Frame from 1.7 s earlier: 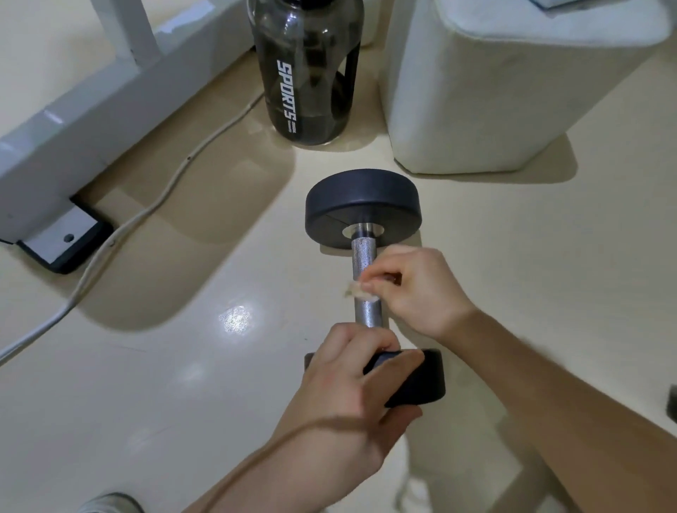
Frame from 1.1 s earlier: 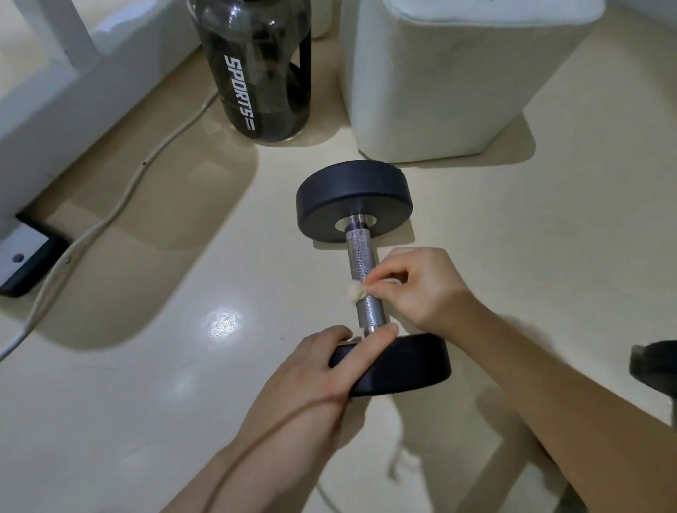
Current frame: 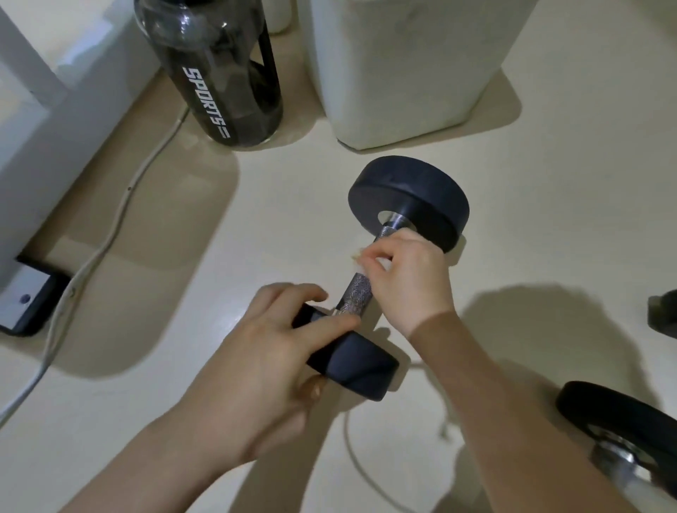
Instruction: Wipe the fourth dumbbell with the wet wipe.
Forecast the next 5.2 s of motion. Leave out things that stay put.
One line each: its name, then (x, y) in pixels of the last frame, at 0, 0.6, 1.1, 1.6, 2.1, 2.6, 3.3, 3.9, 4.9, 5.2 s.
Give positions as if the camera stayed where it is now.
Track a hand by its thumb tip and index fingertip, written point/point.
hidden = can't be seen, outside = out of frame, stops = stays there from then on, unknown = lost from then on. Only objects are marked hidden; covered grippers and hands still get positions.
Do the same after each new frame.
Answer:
wet wipe: (361, 261) (390, 243) (373, 291) (402, 282) (431, 273) hidden hidden (454, 316) (456, 312) (462, 314)
medium black dumbbell: (367, 277) (380, 282) (392, 285) (414, 298) (430, 308) (449, 314) (464, 330) (463, 327) (467, 331) (474, 330)
left hand: (312, 387)/(358, 320) (358, 384)/(368, 325) (394, 410)/(394, 338) (430, 440)/(434, 393) (423, 409)/(424, 364) (465, 449)/(463, 399) (472, 454)/(501, 432) (462, 441)/(502, 439) (478, 464)/(441, 363) (482, 339)/(473, 323)
right hand: (361, 261)/(360, 267) (397, 247)/(390, 255) (387, 285)/(377, 292) (419, 298)/(403, 302) (438, 275)/(426, 280) (432, 315)/(425, 322) (463, 306)/(456, 310) (463, 308)/(458, 309) (463, 309)/(463, 306) (469, 307)/(468, 309)

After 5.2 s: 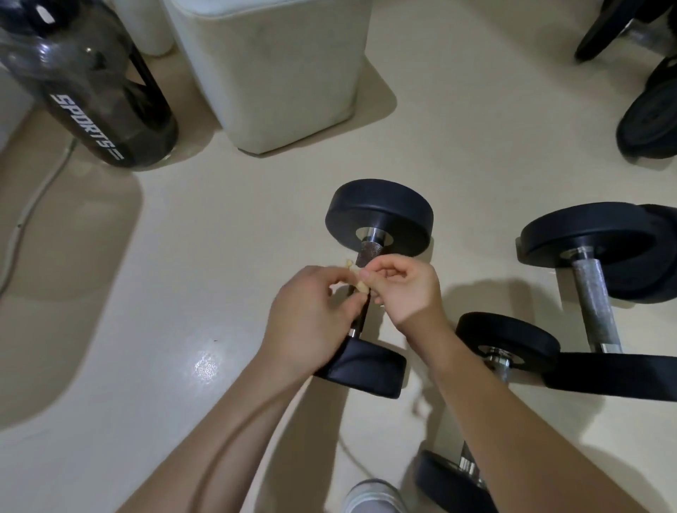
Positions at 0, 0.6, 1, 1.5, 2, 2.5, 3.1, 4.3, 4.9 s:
wet wipe: (357, 276) (373, 294) (386, 299) (426, 285) (441, 291) (427, 296) (440, 282) (384, 278) (330, 266)
medium black dumbbell: (362, 288) (362, 288) (362, 288) (362, 288) (362, 288) (446, 313) (441, 312) (385, 296) (328, 278)
left hand: (370, 291)/(362, 281) (367, 288)/(363, 289) (380, 298)/(376, 296) (416, 294)/(413, 290) (412, 298)/(421, 301) (436, 401)/(441, 353) (422, 404)/(428, 347) (335, 386)/(357, 330) (289, 351)/(289, 326)
right hand: (365, 271)/(363, 272) (387, 281)/(382, 256) (404, 288)/(396, 265) (433, 296)/(419, 268) (441, 283)/(439, 277) (436, 293)/(425, 294) (443, 280)/(432, 284) (395, 278)/(382, 279) (337, 262)/(323, 264)

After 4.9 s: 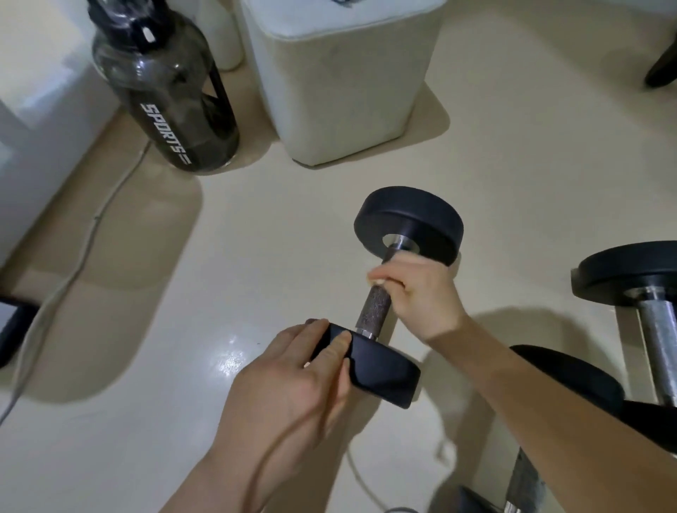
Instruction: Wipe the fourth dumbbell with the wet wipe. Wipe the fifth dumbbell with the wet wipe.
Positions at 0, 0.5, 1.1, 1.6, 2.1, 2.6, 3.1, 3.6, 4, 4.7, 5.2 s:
wet wipe: (379, 281) (366, 267) (291, 283) hidden hidden hidden hidden hidden hidden outside outside
medium black dumbbell: (381, 294) (365, 286) (301, 251) (257, 205) stops
left hand: (340, 364)/(338, 338) (372, 385)/(383, 352) (226, 300)/(241, 284) unknown
right hand: (386, 278)/(371, 279) (379, 274)/(360, 267) (302, 274)/(292, 273) unknown

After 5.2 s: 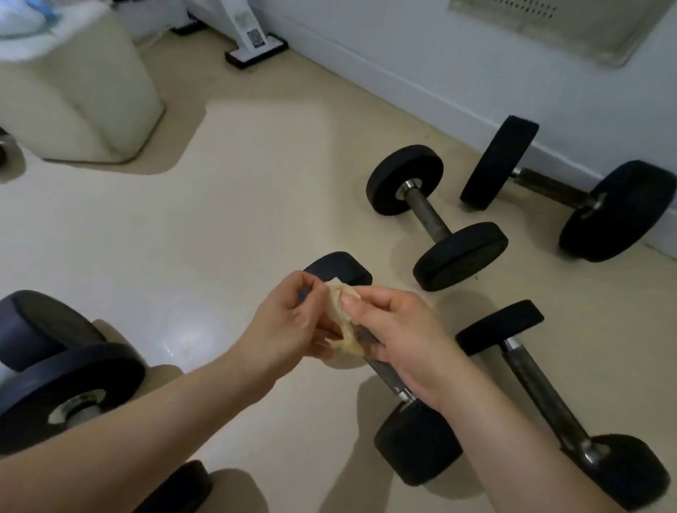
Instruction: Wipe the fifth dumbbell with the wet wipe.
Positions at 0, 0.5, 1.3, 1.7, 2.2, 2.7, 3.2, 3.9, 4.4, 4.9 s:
wet wipe: (343, 317) (352, 314) (424, 343) (404, 349) (390, 366) (341, 397) (317, 365) (293, 359) (295, 421) (277, 404)
thick black dumbbell: (379, 363) (382, 358) (389, 346) (377, 350) (354, 368) (342, 375) (335, 384) (315, 397) (300, 401) (288, 410)
left hand: (328, 282)/(333, 295) (327, 309)/(314, 284) (343, 295)/(332, 271) (414, 433)/(414, 358) (415, 477)/(408, 409) (362, 495)/(371, 444) (363, 506)/(364, 435) (346, 494)/(324, 475) (303, 512)/(295, 491) (272, 509)/(267, 470)
right hand: (342, 299)/(331, 296) (353, 311)/(352, 318) (419, 351)/(418, 347) (408, 345)/(402, 344) (393, 351)/(382, 346) (342, 410)/(334, 406) (312, 365)/(316, 358) (305, 363)/(293, 358) (294, 414)/(285, 410) (287, 398)/(276, 399)

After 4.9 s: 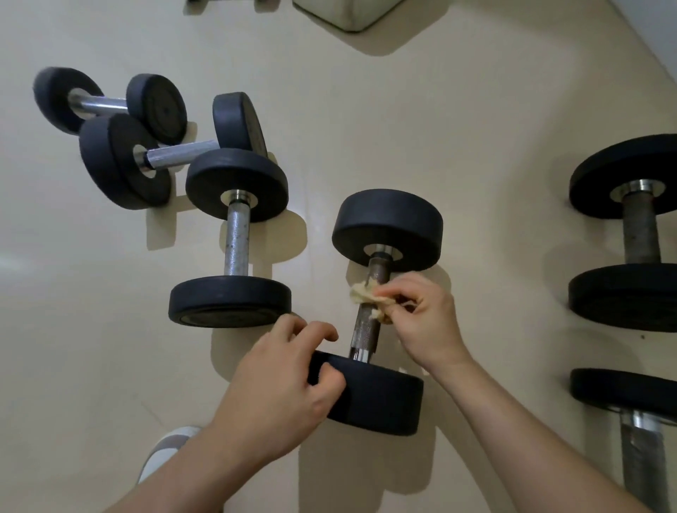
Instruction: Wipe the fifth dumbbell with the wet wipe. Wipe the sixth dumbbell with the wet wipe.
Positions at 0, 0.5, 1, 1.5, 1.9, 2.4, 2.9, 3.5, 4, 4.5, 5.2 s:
wet wipe: (370, 296) (364, 284) (344, 271) (352, 311) (377, 276) (396, 279) (415, 282) (420, 264) (365, 336) (349, 282) (362, 266)
thick black dumbbell: (370, 310) (354, 302) (341, 301) (369, 305) (394, 313) (417, 316) (430, 321) (418, 317) (380, 307) (335, 296) (314, 289)
left hand: (338, 357)/(346, 330) (314, 350)/(319, 342) (279, 378)/(291, 360) (349, 383)/(356, 364) (403, 423)/(403, 394) (430, 444)/(443, 412) (443, 454)/(453, 405) (407, 441)/(421, 394) (330, 411)/(341, 380) (335, 384)/(276, 349) (367, 273)/(368, 272)
right hand: (380, 298)/(372, 292) (378, 284)/(366, 280) (351, 279)/(350, 274) (358, 301)/(353, 296) (386, 280)/(381, 278) (401, 321)/(400, 325) (428, 296)/(423, 298) (433, 273)/(429, 269) (375, 339)/(374, 334) (354, 287)/(350, 286) (378, 267)/(366, 272)

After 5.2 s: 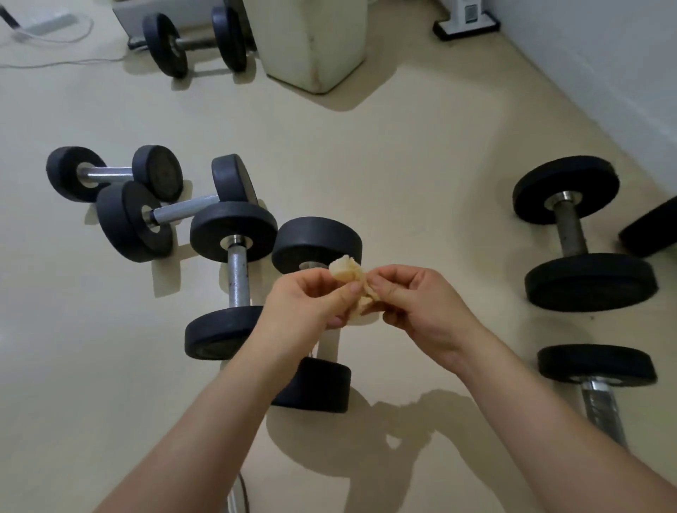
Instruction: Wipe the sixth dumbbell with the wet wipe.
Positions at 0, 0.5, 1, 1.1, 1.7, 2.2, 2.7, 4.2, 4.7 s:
wet wipe: (352, 280) (578, 304) outside outside outside (606, 472) (562, 402) (493, 404) (470, 444)
small black dumbbell: (604, 420) (604, 420) (604, 420) (604, 420) (604, 420) (584, 436) (551, 435) (485, 424) (457, 415)
left hand: (357, 285)/(357, 285) (553, 299)/(572, 292) outside (668, 376)/(664, 363) outside outside outside outside/(512, 505) outside/(492, 503)
right hand: (364, 281)/(355, 285) (623, 312)/(607, 281) outside outside outside (610, 482)/(599, 471) (571, 410)/(560, 402) (501, 409)/(494, 402) (468, 447)/(462, 445)

